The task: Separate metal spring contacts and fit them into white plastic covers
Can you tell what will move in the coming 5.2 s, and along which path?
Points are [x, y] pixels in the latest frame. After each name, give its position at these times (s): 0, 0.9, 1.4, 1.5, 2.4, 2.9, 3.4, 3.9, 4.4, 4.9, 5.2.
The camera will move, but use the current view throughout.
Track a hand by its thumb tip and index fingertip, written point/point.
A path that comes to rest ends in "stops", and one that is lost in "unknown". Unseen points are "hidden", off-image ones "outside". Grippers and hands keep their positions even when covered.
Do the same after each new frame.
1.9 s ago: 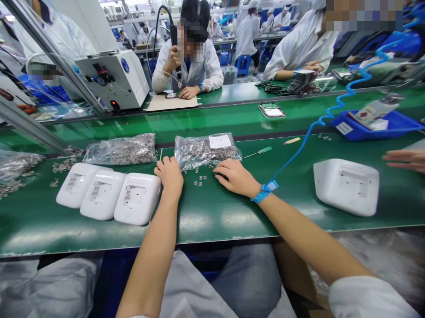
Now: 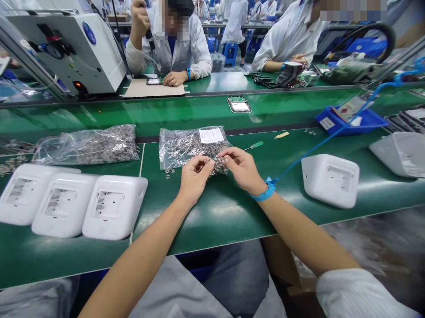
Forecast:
left hand: [216, 161]/[212, 162] [212, 161]/[210, 166] [208, 159]/[208, 163] [207, 158]/[208, 163] [211, 161]/[214, 161] [206, 161]/[207, 161] [209, 167]/[212, 168] [203, 163]/[204, 164] [217, 167]/[216, 167] [215, 166]/[215, 169] [214, 165]/[215, 170]
right hand: [226, 157]/[220, 154] [220, 158]/[222, 159] [225, 155]/[226, 157] [224, 155]/[224, 157] [219, 163]/[219, 154] [221, 161]/[214, 161] [225, 160]/[220, 158] [219, 165]/[218, 159] [223, 159]/[224, 158] [225, 158]/[225, 157] [220, 164]/[221, 161]

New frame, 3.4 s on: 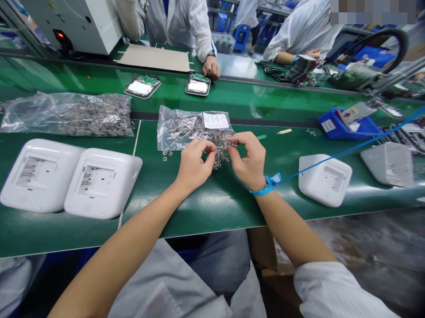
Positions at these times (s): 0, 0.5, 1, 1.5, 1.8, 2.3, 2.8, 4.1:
left hand: [211, 152]/[215, 153] [206, 147]/[208, 148] [221, 153]/[220, 152] [219, 152]/[218, 154] [218, 150]/[218, 156] [217, 151]/[218, 147] [223, 155]/[222, 153] [216, 149]/[215, 154]
right hand: [229, 147]/[226, 143] [223, 151]/[223, 144] [229, 145]/[229, 144] [232, 144]/[231, 143] [225, 150]/[226, 147] [222, 149]/[223, 149] [226, 149]/[226, 148] [221, 152]/[224, 153]

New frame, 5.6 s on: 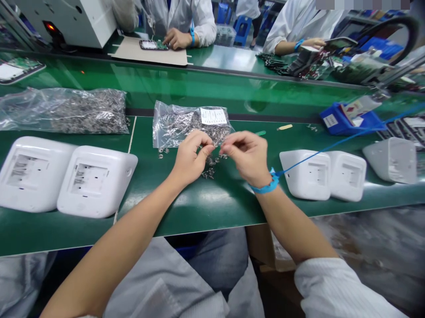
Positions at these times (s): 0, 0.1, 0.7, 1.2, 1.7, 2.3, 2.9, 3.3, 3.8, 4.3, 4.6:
tangled bunch of metal spring contacts: [216, 150] [212, 148] [214, 144] [219, 153] [219, 149] [221, 156] [215, 147] [206, 142] [212, 142] [201, 142] [191, 141]
left hand: [219, 144]/[210, 151] [215, 141]/[209, 149] [217, 150]/[212, 132] [217, 153]/[220, 155] [217, 153]/[216, 156] [225, 155]/[218, 162] [210, 147]/[205, 156] [210, 143]/[199, 149] [214, 142]/[199, 153] [204, 145]/[198, 147] [195, 145]/[194, 136]
right hand: [221, 148]/[225, 147] [225, 145]/[229, 141] [219, 147]/[222, 140] [225, 155]/[219, 159] [226, 140]/[222, 147] [225, 160]/[224, 164] [225, 145]/[231, 145] [219, 154]/[218, 154] [218, 138]/[216, 141] [211, 151]/[206, 145] [193, 144]/[194, 143]

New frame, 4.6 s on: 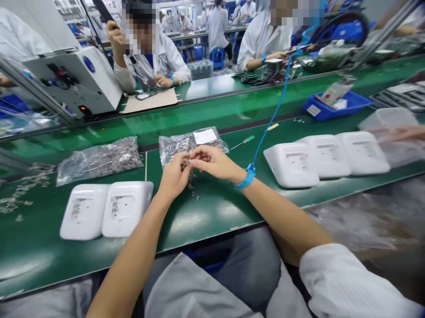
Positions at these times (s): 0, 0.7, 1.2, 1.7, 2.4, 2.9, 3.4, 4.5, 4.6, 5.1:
tangled bunch of metal spring contacts: [188, 161] [197, 161] [193, 162] [193, 161] [196, 162] [197, 163] [193, 161] stops
left hand: [192, 163]/[190, 156] [193, 163]/[196, 159] [188, 160]/[190, 159] [190, 161]/[191, 159] [191, 165]/[194, 165] [192, 164]/[195, 162] [189, 164]/[186, 161] stops
right hand: [188, 163]/[190, 161] [198, 157]/[203, 158] [198, 161]/[199, 164] [194, 161]/[199, 162] [200, 160]/[201, 160] [199, 160]/[205, 161] [193, 167]/[198, 156] [200, 160]/[203, 158] [201, 159]/[203, 157] [200, 160]/[200, 158]

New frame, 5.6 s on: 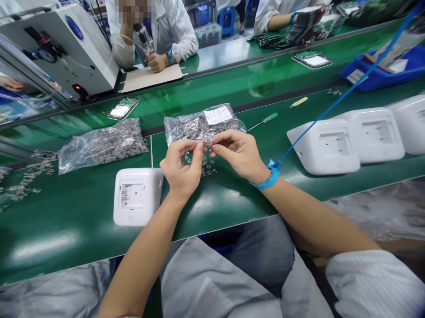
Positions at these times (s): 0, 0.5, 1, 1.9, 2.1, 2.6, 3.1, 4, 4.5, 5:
left hand: [200, 147]/[196, 143] [204, 149]/[206, 145] [206, 150]/[210, 146] [200, 143]/[194, 142] [204, 147]/[200, 144] [204, 147]/[200, 144] [208, 149]/[213, 146] [206, 148]/[210, 142] [207, 150]/[212, 144] [207, 149]/[210, 151]
right hand: [212, 148]/[212, 143] [211, 147]/[215, 143] [215, 145]/[219, 140] [214, 146]/[219, 137] [214, 148]/[218, 138] [217, 145]/[222, 135] [218, 146]/[220, 137] [216, 150]/[218, 142] [214, 150]/[214, 142] [220, 150]/[222, 147]

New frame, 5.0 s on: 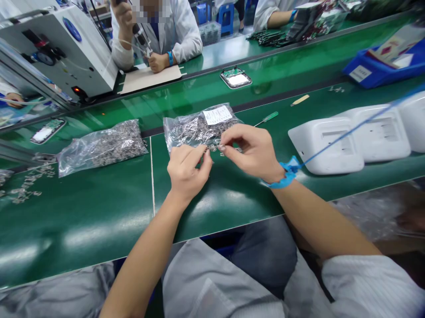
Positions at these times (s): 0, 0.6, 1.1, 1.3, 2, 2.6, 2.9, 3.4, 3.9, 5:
right hand: [219, 151]/[222, 148] [214, 152]/[215, 149] [219, 155]/[212, 154] [216, 149]/[215, 145] [217, 160]/[210, 160] [222, 147]/[213, 149] [219, 146]/[215, 152] [214, 149]/[218, 148] [221, 155]/[213, 157] [219, 149]/[216, 151]

